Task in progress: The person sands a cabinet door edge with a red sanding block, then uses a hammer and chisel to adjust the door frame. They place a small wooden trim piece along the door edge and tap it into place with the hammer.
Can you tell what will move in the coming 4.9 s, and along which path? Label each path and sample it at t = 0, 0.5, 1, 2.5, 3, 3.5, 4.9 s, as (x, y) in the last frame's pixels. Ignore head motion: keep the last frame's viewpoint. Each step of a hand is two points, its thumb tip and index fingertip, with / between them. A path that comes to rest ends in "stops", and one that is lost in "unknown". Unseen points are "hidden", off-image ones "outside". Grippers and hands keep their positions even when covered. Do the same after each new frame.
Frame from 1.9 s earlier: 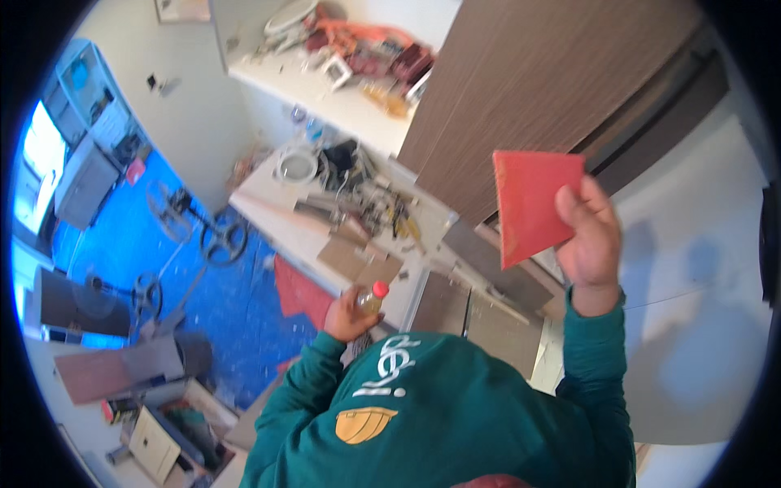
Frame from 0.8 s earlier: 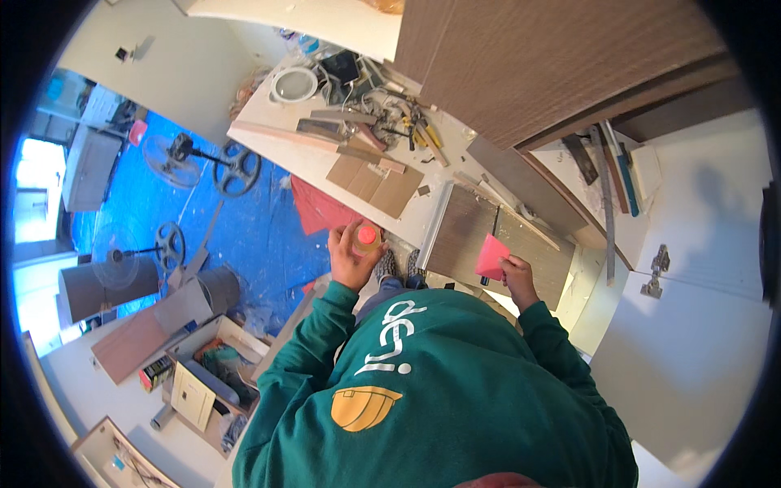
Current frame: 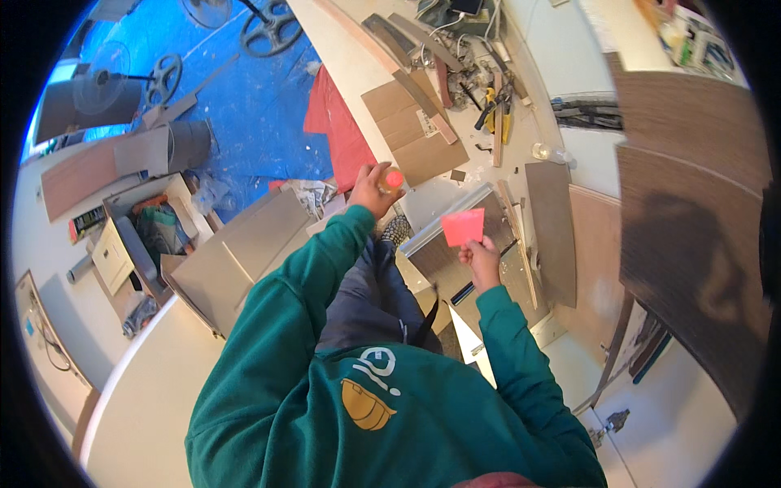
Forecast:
red sanding block: (463, 227) (441, 169) stops
small bottle with red cap: (389, 182) (419, 137) (432, 140) (423, 138) stops
left hand: (401, 194)/(388, 164) (430, 151)/(421, 123) (433, 157)/(425, 124) (355, 287)/(347, 277) (358, 289)/(349, 277) (520, 188)/(520, 169) (595, 235)/(603, 229)
right hand: (469, 238)/(467, 238) (448, 180)/(445, 178) (451, 191)/(459, 181) (421, 312)/(430, 309) (418, 305)/(420, 294) (457, 293)/(461, 286) (454, 294)/(454, 295)

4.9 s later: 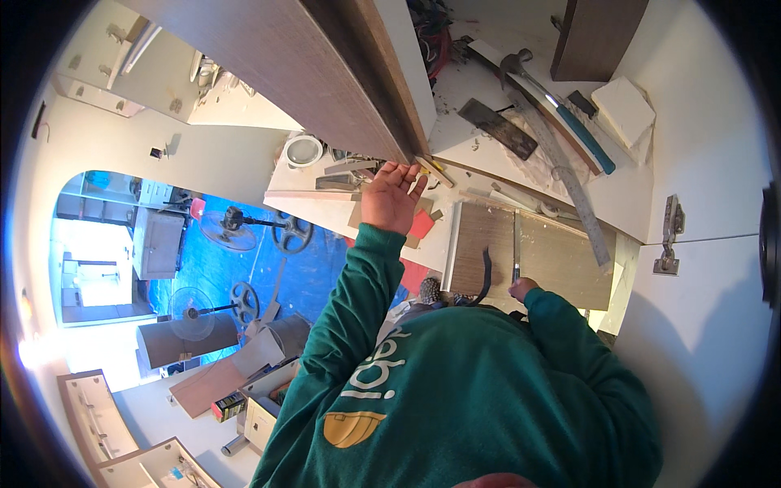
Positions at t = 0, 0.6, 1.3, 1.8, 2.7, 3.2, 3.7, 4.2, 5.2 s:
left hand: (395, 169)/(399, 161) (393, 180)/(399, 169) (389, 408)/(388, 408) (394, 398)/(395, 400) (401, 412)/(402, 417) (402, 426)/(403, 433) (396, 439)/(397, 448) (392, 403)/(392, 413) (418, 307)/(416, 315)
right hand: (509, 291)/(512, 293) (507, 285)/(512, 287) (514, 284)/(519, 287) (498, 288)/(502, 289) (508, 285)/(511, 289) (513, 284)/(517, 287) (513, 281)/(516, 284) (516, 278)/(518, 282) (510, 274)/(511, 277)

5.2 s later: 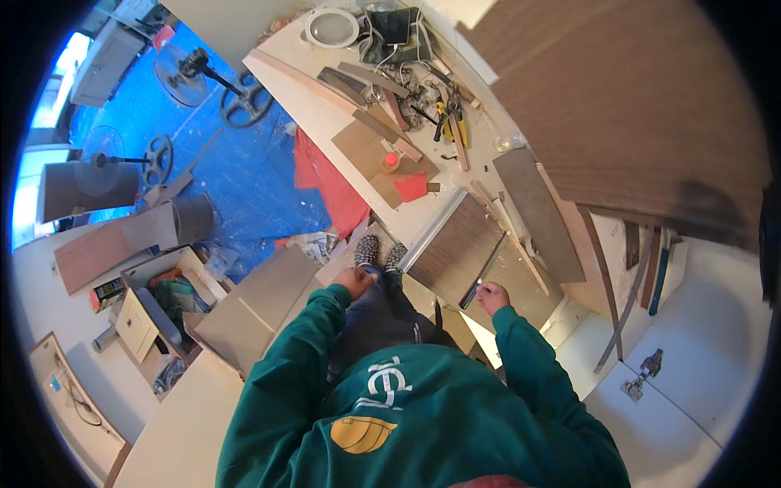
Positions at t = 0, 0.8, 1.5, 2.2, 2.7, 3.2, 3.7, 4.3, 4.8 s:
wide chisel with wooden handle: (458, 88) (458, 88) (458, 88) (458, 88) (455, 84) (474, 123) (428, 251) (484, 306) (542, 317)
left hand: (373, 276)/(362, 281) (393, 320)/(387, 320) (395, 318)/(388, 320) (388, 307)/(383, 308) (387, 304)/(381, 306) (390, 303)/(387, 307) (419, 209)/(424, 196) (437, 241)/(460, 238) (486, 332)/(489, 280)
right hand: (476, 287)/(475, 290) (448, 138)/(458, 130) (443, 140)/(451, 132) (485, 103)/(489, 90) (482, 98)/(485, 99) (494, 160)/(497, 154) (454, 286)/(461, 265) (458, 315)/(454, 301) (499, 311)/(484, 283)

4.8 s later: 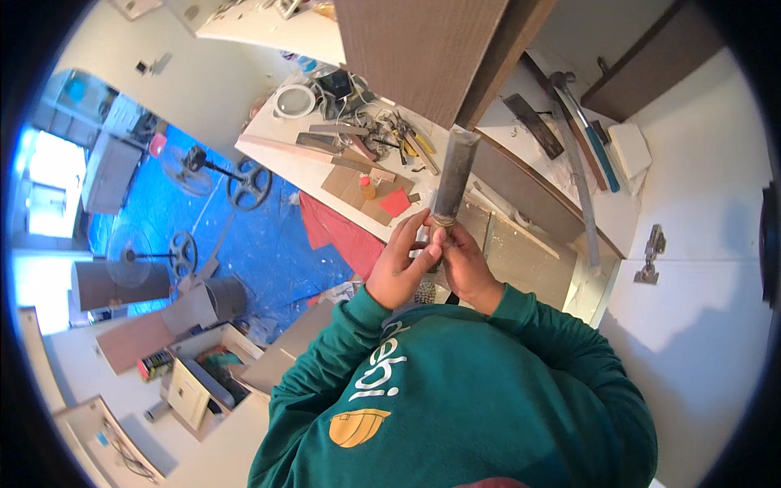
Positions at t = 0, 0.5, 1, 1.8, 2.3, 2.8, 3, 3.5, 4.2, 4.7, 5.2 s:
wide chisel with wooden handle: (448, 201) (446, 193) (434, 179) stops
left hand: (436, 249)/(427, 214) (427, 251)/(428, 208) (413, 238)/(413, 193) (414, 230)/(412, 187) (416, 233)/(413, 188) (415, 232)/(412, 188) (415, 232)/(413, 188) (415, 232)/(414, 188) (412, 233)/(408, 191) (412, 230)/(412, 189) (417, 221)/(416, 187)
right hand: (440, 230)/(427, 220) (449, 205)/(442, 216) (452, 165)/(442, 173) (451, 156)/(440, 165) (450, 159)/(439, 168) stops

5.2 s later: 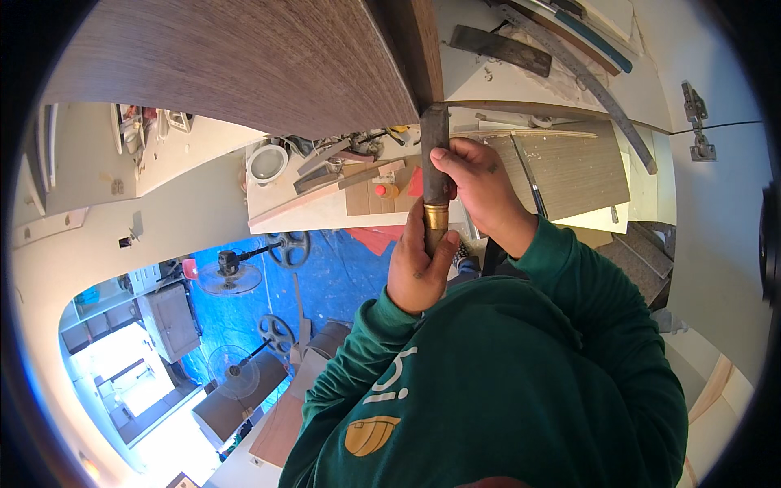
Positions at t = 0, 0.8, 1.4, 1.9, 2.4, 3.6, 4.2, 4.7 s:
wide chisel with wooden handle: (436, 189) (434, 191) (422, 199) (408, 200) (407, 204) (435, 192) stops
claw hammer with teal grip: (576, 22) (576, 22) hidden hidden hidden (547, 6) (553, 0) (613, 56)
left hand: (451, 235)/(427, 198) (448, 227)/(422, 188) (434, 231)/(407, 195) (430, 237)/(393, 204) (430, 240)/(391, 208) (445, 220)/(438, 194) (452, 218)/(441, 186) (452, 216)/(444, 188)
right hand: (435, 153)/(432, 166) (435, 151)/(432, 167) (479, 167)/(462, 185) (501, 212)/(497, 224) (501, 215)/(496, 225) (558, 16)/outside (558, 2)/outside (627, 74)/(631, 74)

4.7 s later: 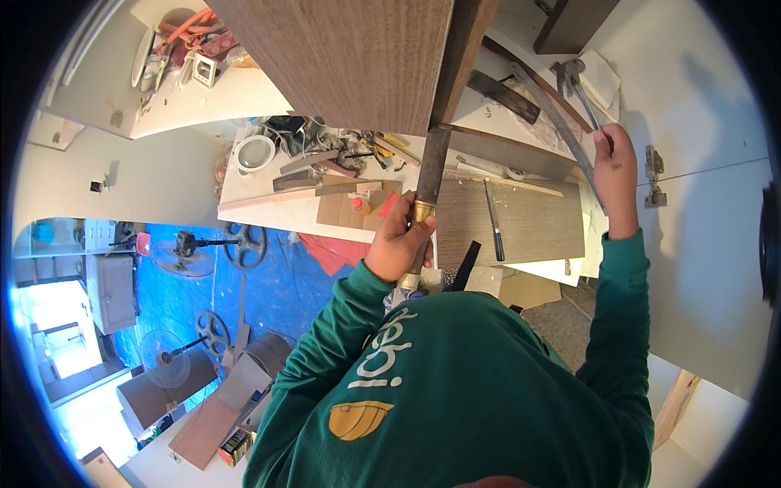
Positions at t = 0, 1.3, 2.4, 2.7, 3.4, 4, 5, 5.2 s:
claw hammer with teal grip: (589, 113) (518, 267) (513, 274) (515, 281) (497, 308) (446, 315) (443, 326) (442, 309)
right hand: (599, 132)/(602, 133) (528, 279)/(538, 276) (523, 287)/(533, 283) (522, 291)/(531, 287) (503, 315)/(515, 308) (450, 320)/(465, 311) (446, 330)/(460, 324) (449, 318)/(463, 313)

